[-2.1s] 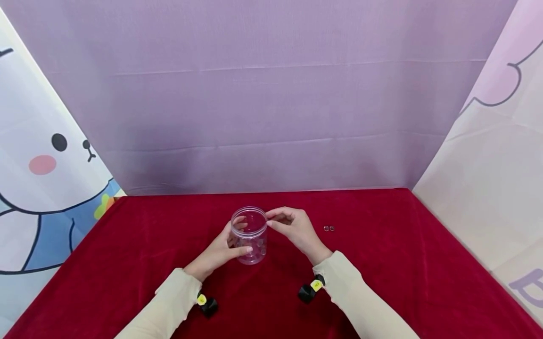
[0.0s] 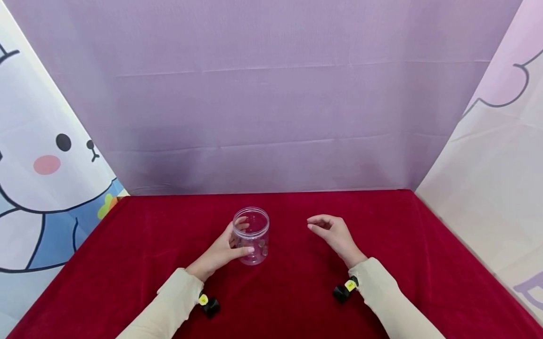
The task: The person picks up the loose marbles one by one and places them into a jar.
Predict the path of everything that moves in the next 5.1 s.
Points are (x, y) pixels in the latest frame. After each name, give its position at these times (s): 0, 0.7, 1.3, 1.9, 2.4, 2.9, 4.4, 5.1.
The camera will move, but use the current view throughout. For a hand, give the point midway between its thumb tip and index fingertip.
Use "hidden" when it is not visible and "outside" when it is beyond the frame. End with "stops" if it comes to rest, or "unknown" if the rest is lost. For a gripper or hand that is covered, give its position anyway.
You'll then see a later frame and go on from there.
right hand: (307, 224) (316, 220) (328, 218) (332, 222) (333, 223) (332, 227) stops

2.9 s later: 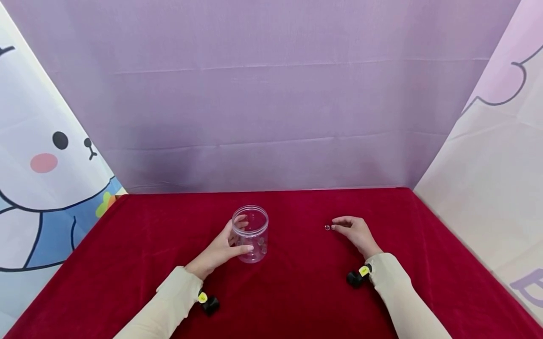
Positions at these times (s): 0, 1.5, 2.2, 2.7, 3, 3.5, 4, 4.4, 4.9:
small glass marble: (333, 227) (333, 226) (333, 225) (332, 223) (330, 221) (328, 221) (324, 219) (319, 219) (313, 219)
right hand: (331, 225) (331, 228) (331, 227) (330, 225) (328, 224) (327, 222) (322, 221) (318, 220) (312, 221)

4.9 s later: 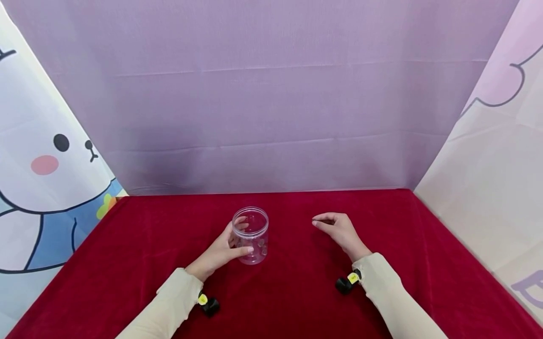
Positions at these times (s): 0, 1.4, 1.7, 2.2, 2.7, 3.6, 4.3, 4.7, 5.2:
small glass marble: (313, 220) (291, 219) (286, 217) (276, 214) (266, 216) hidden hidden hidden hidden
right hand: (312, 222) (289, 220) (284, 219) (274, 215) (264, 217) (261, 219) (271, 222) (280, 225) (291, 227)

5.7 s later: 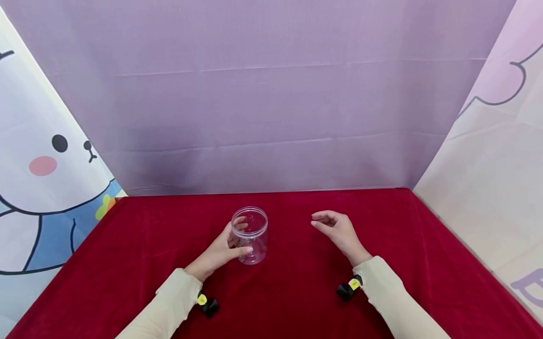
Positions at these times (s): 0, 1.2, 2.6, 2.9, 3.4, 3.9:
right hand: (310, 221) (325, 224) (325, 229) stops

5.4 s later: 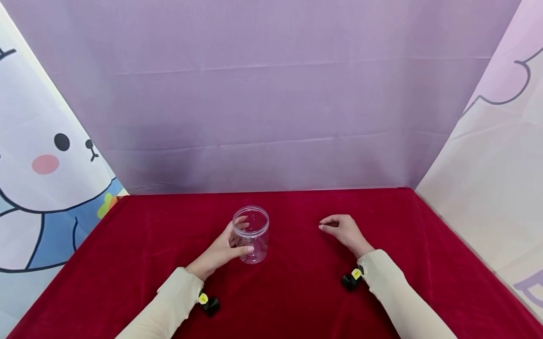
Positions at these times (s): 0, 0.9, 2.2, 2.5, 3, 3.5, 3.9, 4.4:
small glass marble: (321, 224) (309, 221) (285, 216) (281, 214) (273, 212) (265, 214) (264, 214) hidden
right hand: (318, 227) (307, 225) (283, 218) (279, 217) (269, 215) (262, 217) stops

